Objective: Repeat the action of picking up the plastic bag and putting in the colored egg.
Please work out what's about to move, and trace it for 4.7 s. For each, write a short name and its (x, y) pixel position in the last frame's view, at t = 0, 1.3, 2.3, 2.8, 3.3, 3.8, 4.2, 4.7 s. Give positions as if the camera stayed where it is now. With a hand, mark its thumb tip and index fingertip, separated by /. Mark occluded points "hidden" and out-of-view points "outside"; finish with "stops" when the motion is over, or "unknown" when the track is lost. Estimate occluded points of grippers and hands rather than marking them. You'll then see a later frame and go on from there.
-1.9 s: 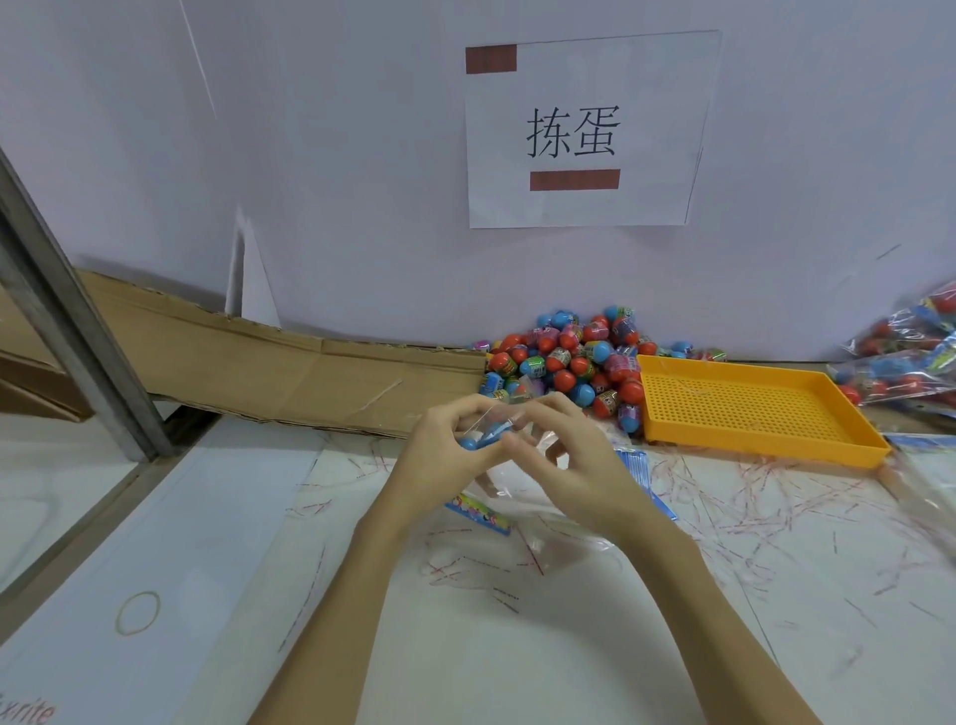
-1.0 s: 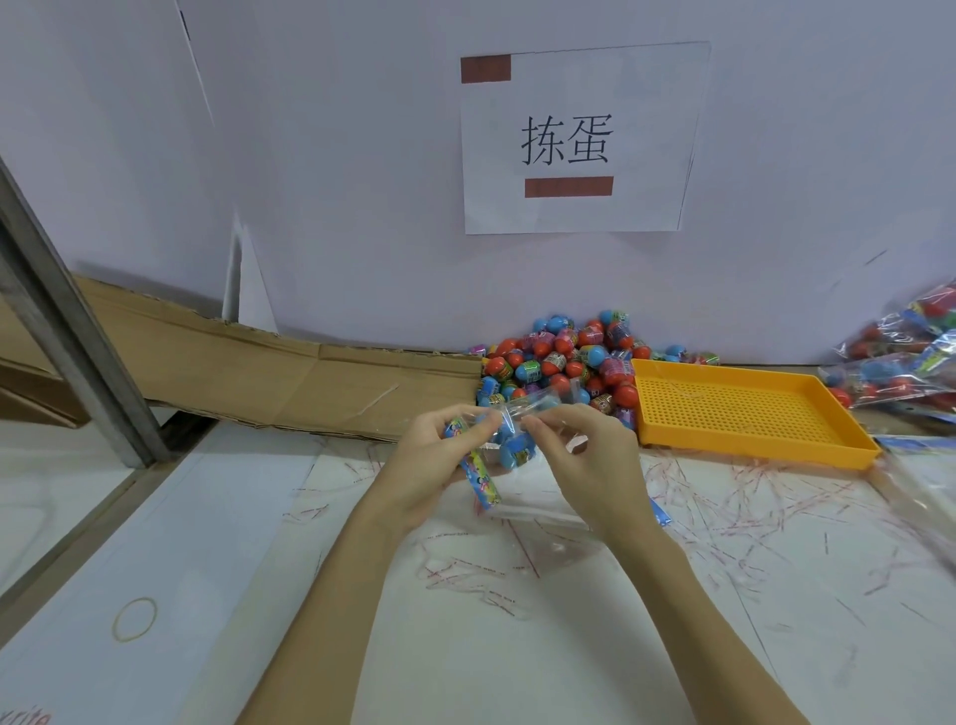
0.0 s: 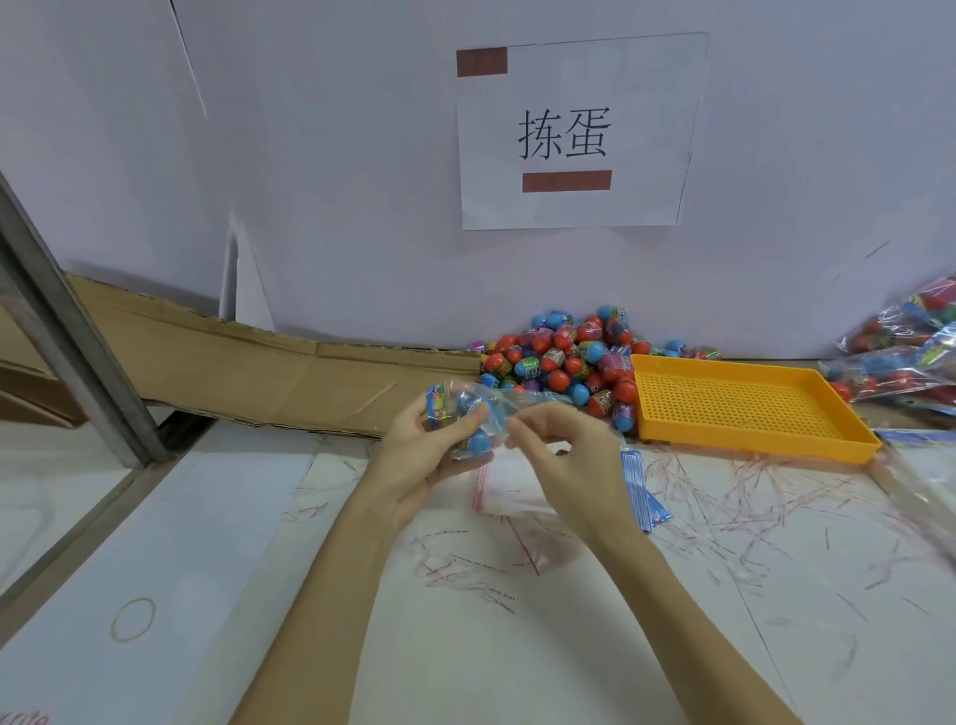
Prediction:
clear plastic bag with colorful header and blue eggs: (481, 419) (461, 436) (485, 442) (484, 460) (455, 437) (468, 416) (474, 420) (472, 423)
red wrapped toy egg: hidden (566, 411) (518, 407) (488, 432) (420, 411) (443, 409) (454, 424) (456, 427)
red toy egg with green wrapper: hidden hidden hidden hidden hidden hidden (525, 413) (522, 361)
left hand: (487, 410)/(477, 396) (492, 410)/(454, 386) (529, 442)/(492, 397) (530, 448)/(512, 408) (463, 379)/(435, 378) (483, 418)/(449, 362) (505, 429)/(471, 377) (505, 428)/(478, 392)
right hand: (507, 422)/(505, 424) (551, 436)/(547, 419) (532, 416)/(524, 392) (505, 424)/(487, 417) (525, 426)/(514, 413) (524, 403)/(502, 367) (523, 416)/(515, 405) (533, 368)/(537, 339)

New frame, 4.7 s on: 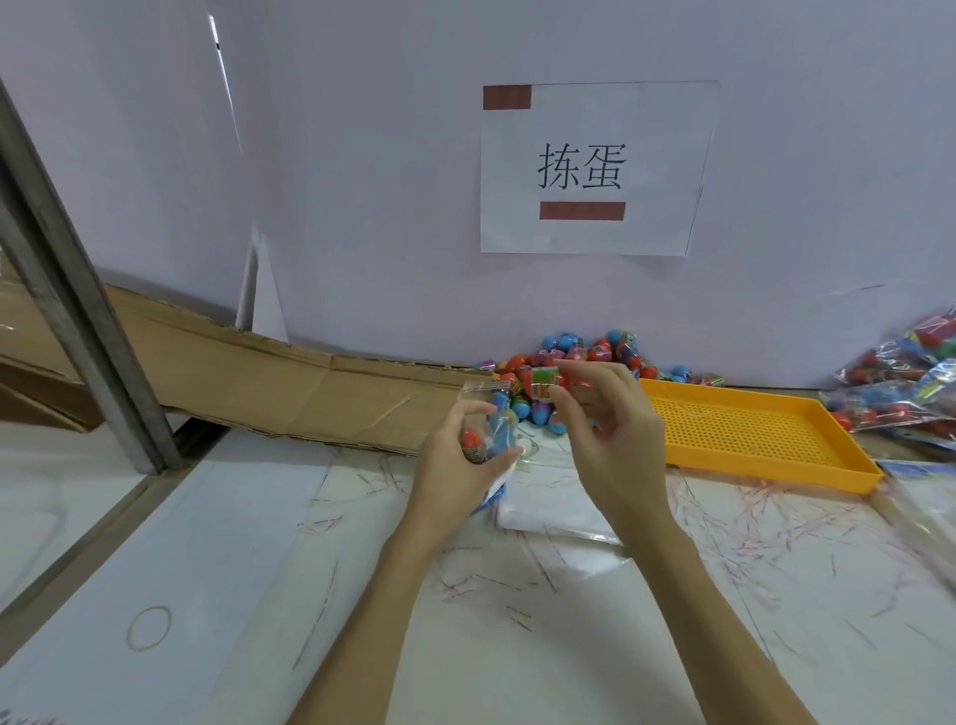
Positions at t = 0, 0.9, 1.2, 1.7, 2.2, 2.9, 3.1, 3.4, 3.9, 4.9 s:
clear plastic bag with colorful header and blue eggs: (490, 441) (496, 454) (494, 457) (499, 459) (497, 482) (501, 465) (493, 464) (484, 471) (500, 487) (500, 474)
red wrapped toy egg: (474, 444) (489, 453) (487, 455) (483, 449) (473, 448) (478, 469) stops
red toy egg with green wrapper: (544, 383) (512, 417) (509, 430) (508, 431) (490, 440) (478, 426) (464, 422) (466, 428) (503, 431) (518, 471)
left hand: (522, 446)/(496, 411) (539, 460)/(509, 410) (537, 461)/(511, 426) (532, 454)/(511, 427) (518, 448)/(514, 420) (514, 421)/(502, 390) (500, 407)/(485, 386) (476, 396)/(476, 390) (482, 385)/(508, 386) (466, 407)/(475, 399)
right hand: (554, 390)/(559, 362) (517, 426)/(512, 406) (520, 439)/(506, 424) (523, 429)/(508, 410) (507, 437)/(489, 427) (542, 405)/(532, 368) (506, 431)/(511, 407) (484, 457)/(480, 449) (488, 437)/(483, 432) (572, 392)/(541, 406)

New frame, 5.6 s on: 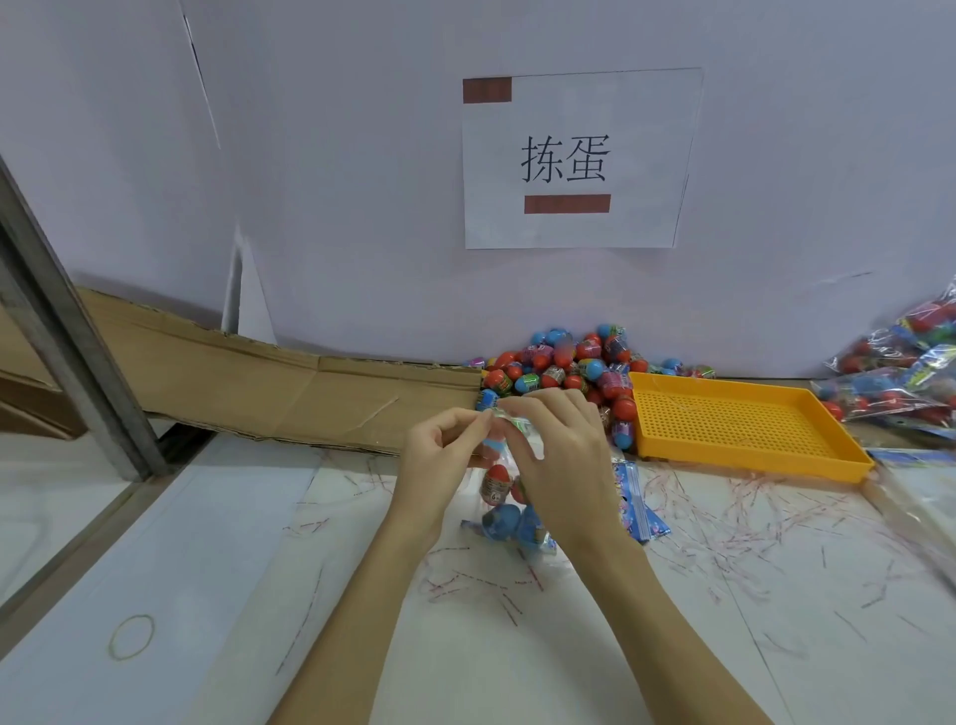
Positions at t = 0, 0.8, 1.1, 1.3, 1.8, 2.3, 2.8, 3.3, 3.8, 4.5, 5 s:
clear plastic bag with colorful header and blue eggs: (503, 490) (504, 505) (501, 509) (498, 512) (468, 467) (452, 458) (469, 469) (496, 470) (515, 475) stops
red wrapped toy egg: (494, 484) (492, 491) (490, 494) (487, 493) (448, 455) (431, 445) (451, 454) (475, 461) (494, 469) stops
red toy egg with green wrapper: (521, 489) (523, 499) (520, 501) (519, 505) (483, 456) (464, 444) (486, 451) (508, 458) (527, 462) stops
left hand: (488, 414)/(498, 420) (496, 433)/(505, 429) (500, 433)/(507, 430) (497, 437)/(505, 434) (438, 406)/(447, 406) (412, 398)/(418, 392) (434, 404)/(440, 400) (457, 411)/(461, 405) (474, 431)/(476, 416) (471, 436)/(474, 427) (469, 438)/(475, 421)
right hand: (501, 416)/(508, 407) (501, 427)/(502, 423) (508, 425)/(504, 427) (508, 429)/(507, 427) (589, 413)/(587, 410) (584, 444)/(579, 438) (580, 415)/(565, 391) (528, 419)/(524, 420) (543, 417)/(540, 417) (549, 430)/(546, 423) (553, 436)/(548, 425)

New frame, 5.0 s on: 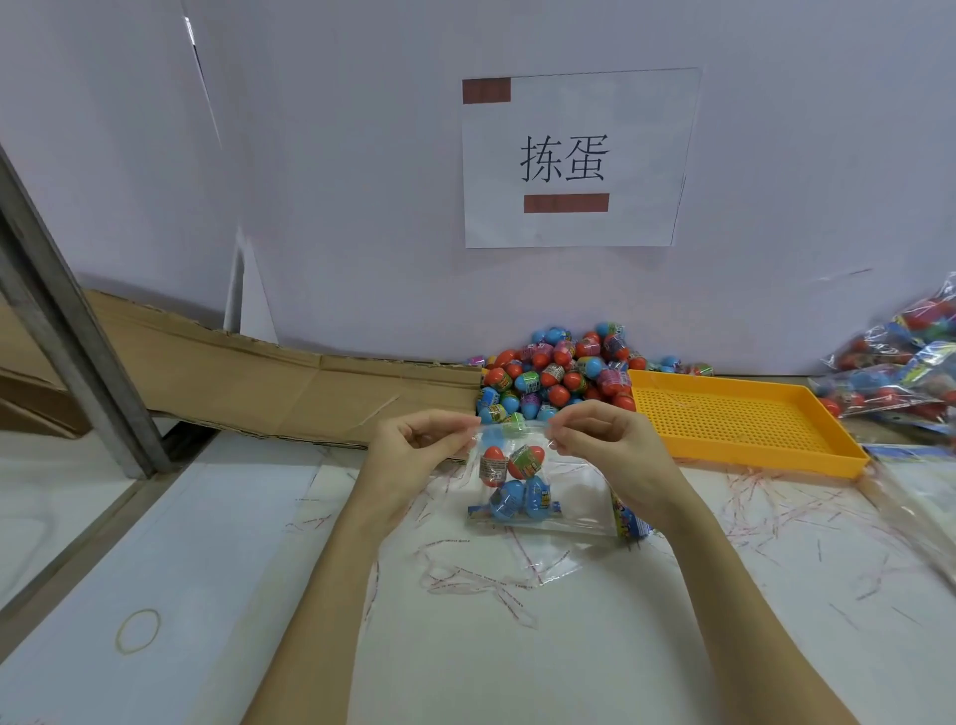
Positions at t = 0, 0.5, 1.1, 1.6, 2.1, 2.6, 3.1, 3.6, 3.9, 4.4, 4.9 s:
clear plastic bag with colorful header and blue eggs: (514, 475) (520, 477) (509, 473) (498, 468) (511, 436) (518, 450) (516, 453) (511, 454) (513, 459) (518, 472) (500, 456)
red wrapped toy egg: (493, 466) (499, 468) (488, 462) (476, 468) (494, 458) (500, 472) (507, 479) (499, 480) (501, 488) (528, 506) (519, 485)
red toy egg with green wrapper: (526, 460) (530, 460) (521, 457) (502, 449) (488, 425) (494, 438) (501, 447) (492, 446) (491, 455) (500, 483) (483, 485)
left hand: (469, 435)/(476, 418) (457, 433)/(477, 429) (467, 431)/(474, 408) (498, 430)/(499, 421) (470, 415)/(474, 412) (471, 408)/(470, 422) (477, 402)/(495, 422) (470, 406)/(477, 425) (482, 413)/(486, 425) (483, 405)/(493, 423) (477, 404)/(483, 420)
right hand: (553, 432)/(548, 421) (573, 432)/(549, 427) (544, 430)/(547, 418) (532, 409)/(528, 388) (540, 401)/(529, 403) (548, 399)/(540, 411) (551, 399)/(541, 413) (546, 396)/(540, 409) (542, 398)/(532, 419) (533, 413)/(532, 436) (535, 406)/(520, 421)

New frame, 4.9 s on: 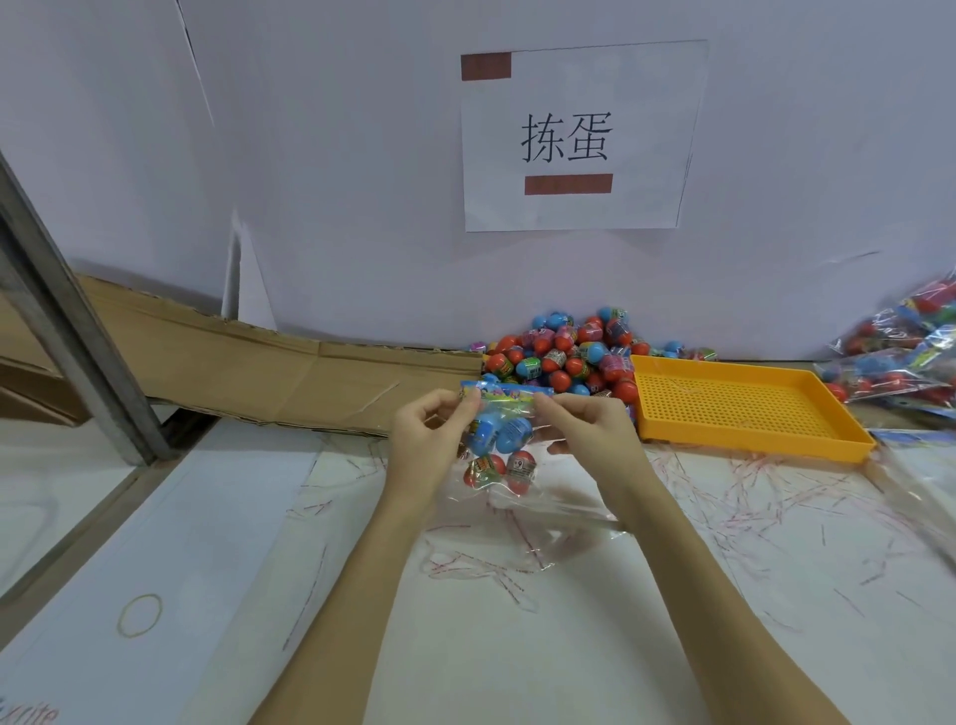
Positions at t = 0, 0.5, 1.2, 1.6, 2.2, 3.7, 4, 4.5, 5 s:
clear plastic bag with colorful header and blue eggs: (500, 442) (486, 405) (486, 430) (488, 426) (491, 430) (518, 462) (500, 429) (508, 382) (492, 411)
red wrapped toy egg: (520, 471) (513, 393) (511, 419) (513, 413) (517, 422) (492, 438) stops
red toy egg with green wrapper: (484, 471) (506, 425) (507, 457) (510, 450) (515, 458) (525, 433) (510, 412) (521, 390) (508, 395)
left hand: (478, 389)/(483, 406) (447, 404)/(459, 407) (448, 376)/(461, 393) (446, 379)/(459, 394) (457, 384)/(466, 391) (492, 403)/(499, 422) (475, 384)/(470, 383) (491, 402)/(468, 374) (465, 379)/(478, 391)
right hand: (536, 392)/(521, 406) (522, 405)/(513, 419) (529, 399)/(510, 417) (530, 389)/(510, 397) (530, 402)/(522, 408) (543, 410)/(555, 435) (536, 396)/(518, 401) (517, 410)/(547, 412) (514, 432)/(520, 379)

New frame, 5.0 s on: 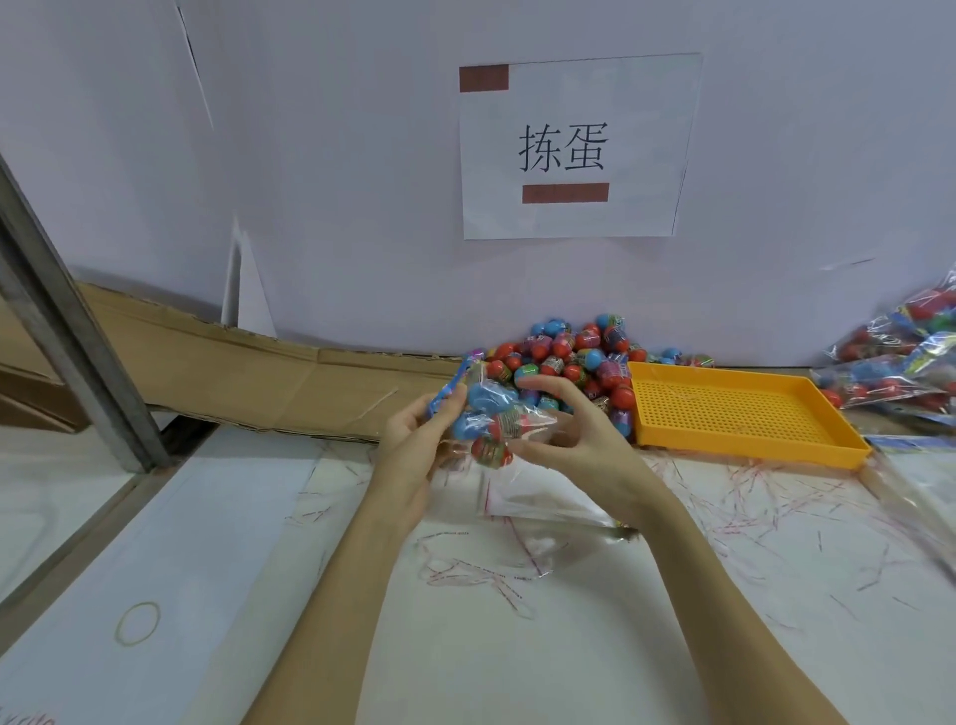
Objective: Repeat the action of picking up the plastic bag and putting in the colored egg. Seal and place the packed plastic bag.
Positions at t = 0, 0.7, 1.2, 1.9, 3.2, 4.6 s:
clear plastic bag with colorful header and blue eggs: (490, 419) (468, 405) (484, 405) (918, 405) stops
red wrapped toy egg: (491, 451) (480, 432) (500, 427) hidden hidden hidden
red toy egg with green wrapper: (505, 402) (486, 409) (504, 401) hidden hidden hidden
empty clear plastic bag with colorful header: (545, 490) (545, 490) (545, 490) (545, 490) (513, 470) (501, 419)
left hand: (464, 386)/(476, 398) (433, 377)/(435, 388) (442, 377)/(442, 383) (549, 497)/(547, 475) (518, 419)/(515, 436) (491, 424)/(488, 424)
right hand: (512, 439)/(518, 386) (485, 427)/(482, 429) (511, 410)/(501, 420) (632, 358)/(603, 345) (516, 409)/(500, 392) (543, 392)/(531, 393)

